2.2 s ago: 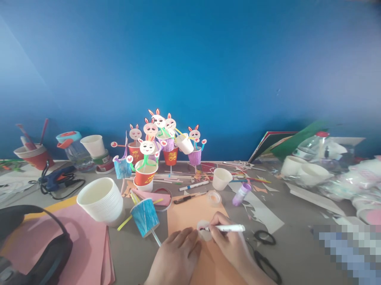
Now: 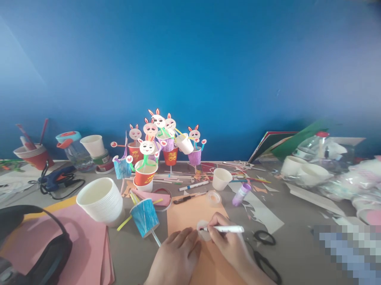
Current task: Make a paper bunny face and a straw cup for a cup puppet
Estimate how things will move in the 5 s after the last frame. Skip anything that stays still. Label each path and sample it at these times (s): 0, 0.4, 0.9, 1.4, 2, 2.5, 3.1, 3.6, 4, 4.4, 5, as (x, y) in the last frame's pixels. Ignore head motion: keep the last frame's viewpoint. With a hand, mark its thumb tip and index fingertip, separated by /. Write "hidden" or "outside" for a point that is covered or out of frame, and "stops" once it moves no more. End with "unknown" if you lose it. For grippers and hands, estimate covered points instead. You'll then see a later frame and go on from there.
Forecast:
white marker pen: (225, 229) (225, 229) (225, 229) (225, 229) (230, 225) (234, 223) (224, 228) stops
right hand: (209, 224)/(215, 235) (209, 225)/(215, 236) (209, 225)/(215, 235) (209, 224)/(215, 235) (213, 220)/(216, 228) (216, 219)/(220, 228) (208, 225)/(213, 234) stops

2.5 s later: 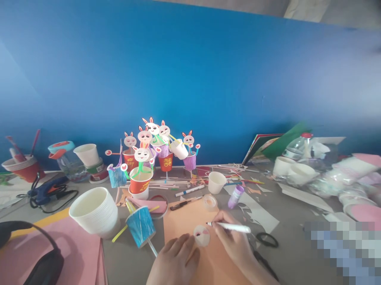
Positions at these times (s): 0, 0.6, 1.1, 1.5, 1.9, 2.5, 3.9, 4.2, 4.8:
white marker pen: (229, 226) (220, 232) (219, 233) (219, 233) (219, 233) (219, 232) (220, 232) (221, 231) (226, 228)
right hand: (212, 223)/(217, 233) (205, 230)/(210, 239) (204, 230)/(210, 240) (204, 231)/(209, 240) (204, 231)/(208, 239) (204, 229)/(209, 238) (205, 230)/(211, 238) (207, 228)/(212, 237) (211, 227)/(218, 236)

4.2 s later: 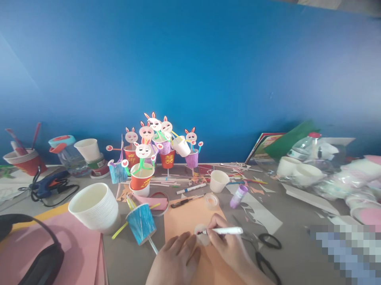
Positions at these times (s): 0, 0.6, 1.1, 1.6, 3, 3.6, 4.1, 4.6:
right hand: (209, 227)/(214, 237) (213, 226)/(220, 235) stops

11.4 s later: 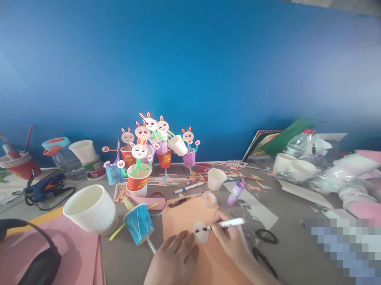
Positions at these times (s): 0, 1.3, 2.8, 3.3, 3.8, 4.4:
white marker pen: (226, 224) (232, 222) hidden hidden (207, 221) (178, 189)

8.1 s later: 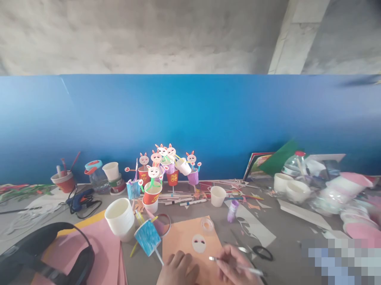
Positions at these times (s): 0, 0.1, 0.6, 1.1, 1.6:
thin black pen: (236, 265) (233, 254) (214, 240) (217, 240) (217, 244)
right hand: (218, 256)/(221, 261) (217, 250)/(221, 255) (204, 243)/(206, 244) (205, 240)/(210, 245) (202, 244)/(210, 250)

